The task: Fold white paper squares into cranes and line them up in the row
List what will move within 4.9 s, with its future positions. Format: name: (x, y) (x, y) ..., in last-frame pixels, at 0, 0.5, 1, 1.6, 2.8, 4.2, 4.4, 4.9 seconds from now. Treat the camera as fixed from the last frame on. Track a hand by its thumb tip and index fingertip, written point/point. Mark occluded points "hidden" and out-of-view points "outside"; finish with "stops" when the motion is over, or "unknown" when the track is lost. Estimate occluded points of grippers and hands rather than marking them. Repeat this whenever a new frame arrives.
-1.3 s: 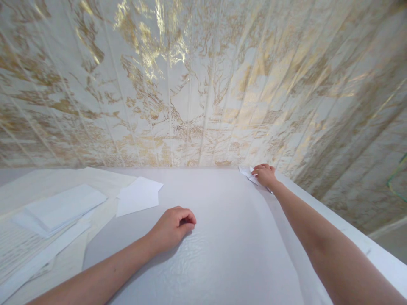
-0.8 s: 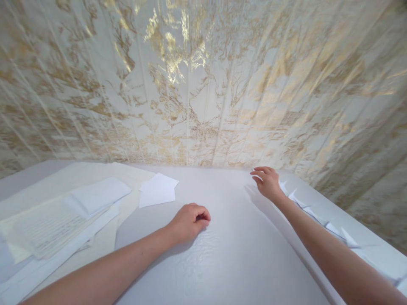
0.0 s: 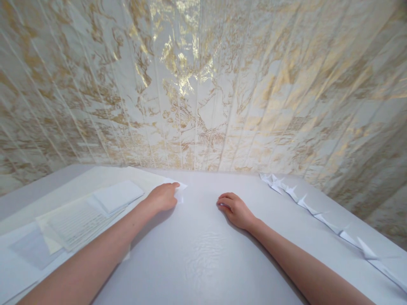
white paper square: (179, 190) (179, 190) (179, 189) (213, 259) (212, 254) (213, 252) (215, 254) (216, 254)
left hand: (173, 200)/(179, 186) (180, 202)/(178, 190) (170, 195)/(176, 193) (200, 266)/(210, 278) outside/(217, 273) outside/(218, 262) outside/(217, 263) outside/(219, 269)
right hand: (221, 206)/(216, 206) (221, 206)/(216, 207) (221, 206)/(216, 207) (234, 276)/(222, 273) (223, 250)/(223, 255) (225, 248)/(221, 238) (227, 273)/(217, 258) outside/(230, 283)

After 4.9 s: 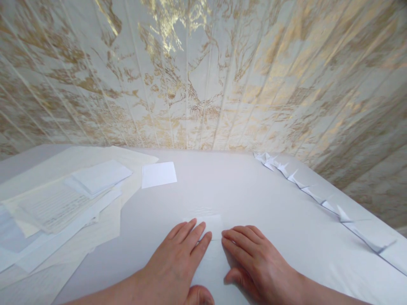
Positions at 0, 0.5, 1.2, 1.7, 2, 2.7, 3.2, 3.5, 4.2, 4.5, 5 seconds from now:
white paper square: (209, 227) (204, 228) (198, 230) (201, 230) (200, 224) (197, 220) (202, 227) (201, 234) (198, 227) (198, 232) (198, 226)
left hand: outside/(211, 239) outside/(213, 237) (185, 301)/(190, 247) (180, 250)/(185, 248) (181, 226)/(191, 209) (190, 240)/(197, 211) (185, 232)/(192, 236) (184, 233)/(195, 237) (189, 238)/(191, 247) (191, 234)/(186, 243) (193, 228)/(191, 214)
right hand: (224, 279)/(222, 250) (213, 289)/(207, 231) (213, 283)/(207, 231) (213, 248)/(214, 232) (209, 241)/(206, 215) (214, 222)/(208, 225) (217, 225)/(208, 225) (216, 231)/(206, 224) (207, 236)/(207, 245) (206, 229)/(212, 241) (207, 225)/(209, 232)

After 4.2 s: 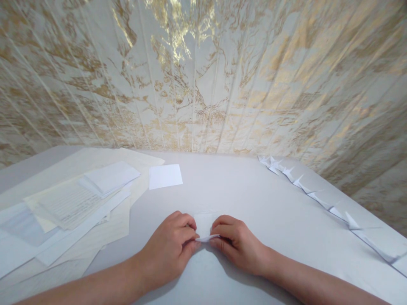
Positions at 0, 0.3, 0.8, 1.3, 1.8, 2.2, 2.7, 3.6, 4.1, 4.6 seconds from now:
left hand: (195, 239)/(197, 248) (197, 236)/(192, 244) (199, 229)/(197, 216) (212, 288)/(213, 238) (211, 285)/(212, 236) (214, 279)/(213, 235) (214, 281)/(212, 235) (200, 228)/(207, 220) (206, 217)/(203, 223) (202, 218)/(203, 218)
right hand: (213, 238)/(212, 247) (211, 231)/(217, 243) (212, 227)/(214, 234) (212, 227)/(214, 233) (212, 226)/(214, 232) (212, 225)/(215, 230) (222, 220)/(211, 220) (214, 222)/(212, 224) (220, 218)/(218, 224) (214, 221)/(217, 212)

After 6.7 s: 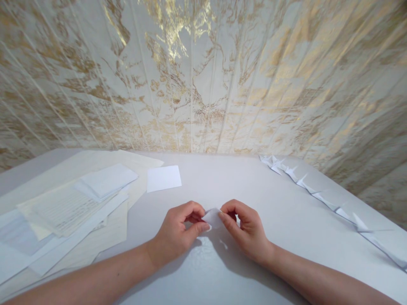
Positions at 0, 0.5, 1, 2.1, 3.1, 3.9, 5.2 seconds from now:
left hand: (208, 223)/(204, 222) (206, 217)/(198, 221) (208, 216)/(201, 220) (213, 233)/(207, 216) (211, 211)/(209, 226) (211, 226)/(203, 224) (204, 218)/(203, 218)
right hand: (222, 213)/(221, 221) (221, 216)/(221, 223) (221, 214)/(221, 221) (215, 214)/(218, 223) (219, 208)/(222, 216) (206, 230)/(212, 238) (213, 225)/(222, 233)

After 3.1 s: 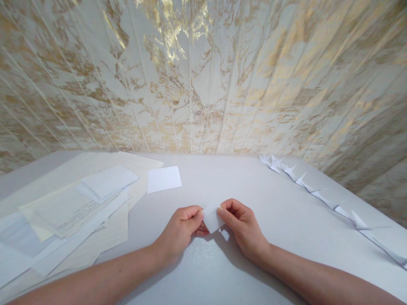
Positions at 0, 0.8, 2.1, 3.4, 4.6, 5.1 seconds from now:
white paper square: (212, 219) (209, 220) (208, 216) (207, 219) (205, 220) (208, 202)
left hand: (211, 210)/(209, 225) (211, 225)/(203, 223) (204, 218)/(203, 218) (212, 229)/(210, 211) (203, 219)/(208, 202) (201, 219)/(208, 216)
right hand: (219, 208)/(222, 216) (206, 229)/(212, 238) (213, 224)/(222, 232) (209, 226)/(213, 222) (219, 213)/(219, 219) (222, 210)/(224, 216)

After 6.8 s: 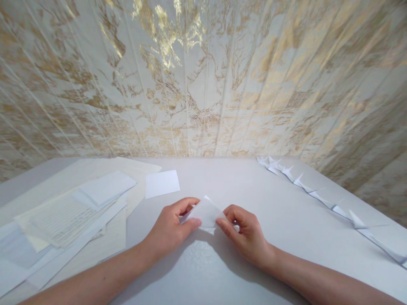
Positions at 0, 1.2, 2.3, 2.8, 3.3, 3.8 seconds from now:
white paper square: (206, 214) (211, 241) (212, 224) (211, 226) (207, 217) (211, 206)
left hand: (201, 221)/(203, 210) (206, 228)/(197, 242) (195, 206)/(196, 202) (210, 219)/(210, 220) (207, 195)/(204, 203) (211, 202)/(205, 207)
right hand: (220, 219)/(230, 231) (211, 232)/(214, 226) (222, 210)/(227, 217) (217, 212)/(221, 220) (219, 208)/(225, 215) (221, 205)/(228, 213)

